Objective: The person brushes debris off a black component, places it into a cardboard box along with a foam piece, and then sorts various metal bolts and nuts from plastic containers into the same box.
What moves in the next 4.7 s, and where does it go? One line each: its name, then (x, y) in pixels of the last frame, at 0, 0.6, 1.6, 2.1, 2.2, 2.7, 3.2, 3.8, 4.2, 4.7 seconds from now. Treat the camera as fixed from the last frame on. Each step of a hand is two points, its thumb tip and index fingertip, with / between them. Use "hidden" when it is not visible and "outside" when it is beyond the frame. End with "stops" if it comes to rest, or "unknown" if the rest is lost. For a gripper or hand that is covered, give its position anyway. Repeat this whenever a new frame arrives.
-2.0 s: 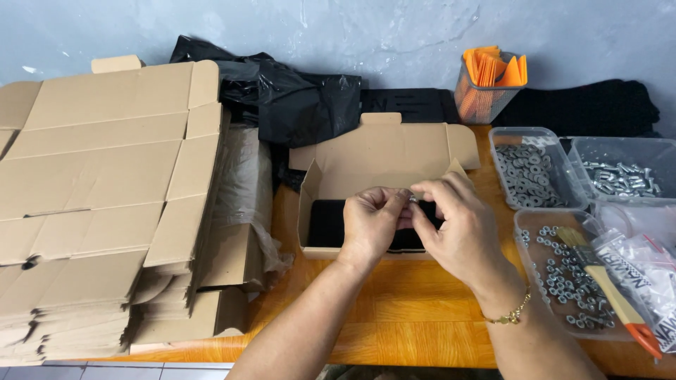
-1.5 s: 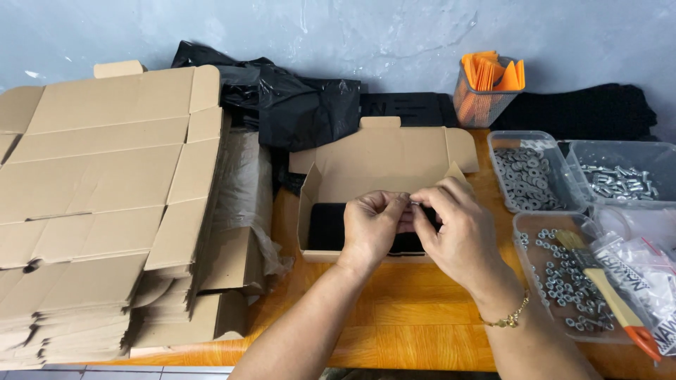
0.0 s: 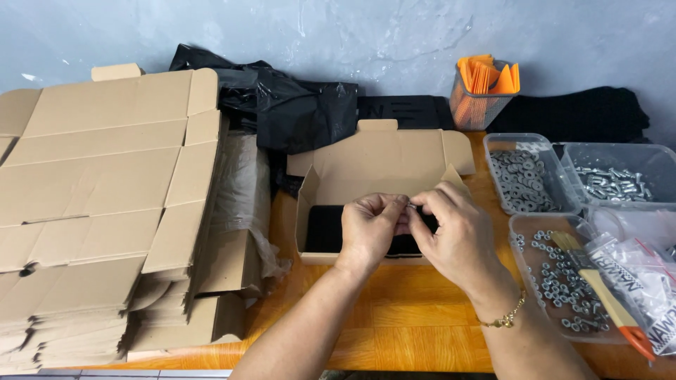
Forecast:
left hand: (404, 198)/(411, 204) (405, 197)/(411, 203) (403, 199)/(410, 203) (403, 199)/(410, 204) (405, 199)/(413, 204) (407, 198)/(413, 203) (401, 191)/(408, 193) (402, 224)/(404, 216) (386, 223)/(389, 224) (377, 228)/(381, 216)
right hand: (408, 208)/(411, 204) (409, 209)/(410, 203) (408, 209)/(415, 202) (409, 211)/(411, 203) (411, 208)/(414, 205) (411, 209)/(414, 205) (419, 196)/(422, 199) (429, 190)/(434, 184) (419, 195)/(423, 191) (415, 199)/(420, 195)

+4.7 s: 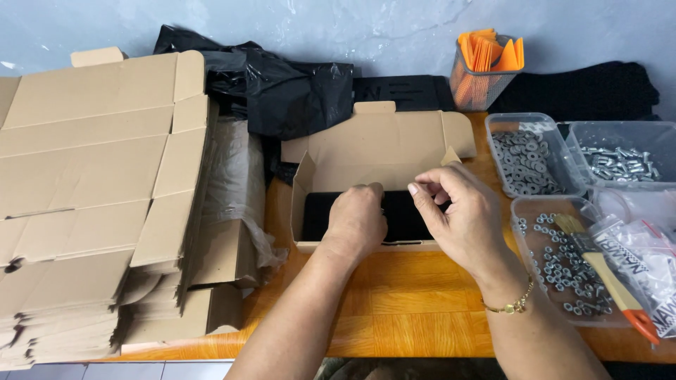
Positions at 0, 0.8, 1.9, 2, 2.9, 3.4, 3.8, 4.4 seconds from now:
left hand: (374, 215)/(377, 203) (374, 209)/(383, 204) (373, 211)/(381, 206) (375, 210)/(384, 205) (383, 212)/(378, 198) (378, 173)/(383, 170) (386, 179)/(391, 180) (398, 188)/(399, 185)
right hand: (411, 185)/(417, 180) (405, 190)/(410, 186) (405, 193)/(409, 190) (405, 193)/(409, 190) (416, 197)/(418, 190) (585, 168)/(593, 160) (643, 159)/(646, 170) (586, 175)/(607, 171)

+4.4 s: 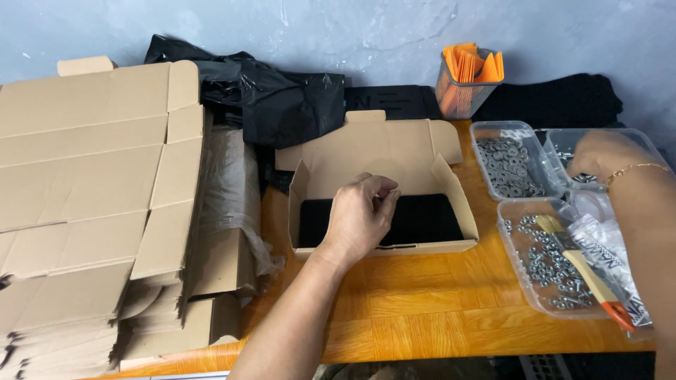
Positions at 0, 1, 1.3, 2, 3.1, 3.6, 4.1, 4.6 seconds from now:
small silver bolt: hidden hidden (433, 195) (419, 209) (412, 193) stops
flat metal washer: hidden hidden hidden hidden hidden (487, 143) (429, 185) (420, 194)
left hand: (395, 194)/(396, 190) (403, 190)/(405, 193) (408, 194)/(420, 194) (415, 209)/(415, 206) (407, 197)/(407, 192) (405, 200)/(407, 193) (409, 199)/(409, 194) (413, 200)/(411, 195)
right hand: (564, 178)/(583, 173) (535, 120)/(540, 122) (436, 194)/(425, 187) (429, 217)/(422, 209) (499, 170)/(500, 167) (494, 150)/(497, 159) (439, 187)/(431, 188) (424, 197)/(417, 192)

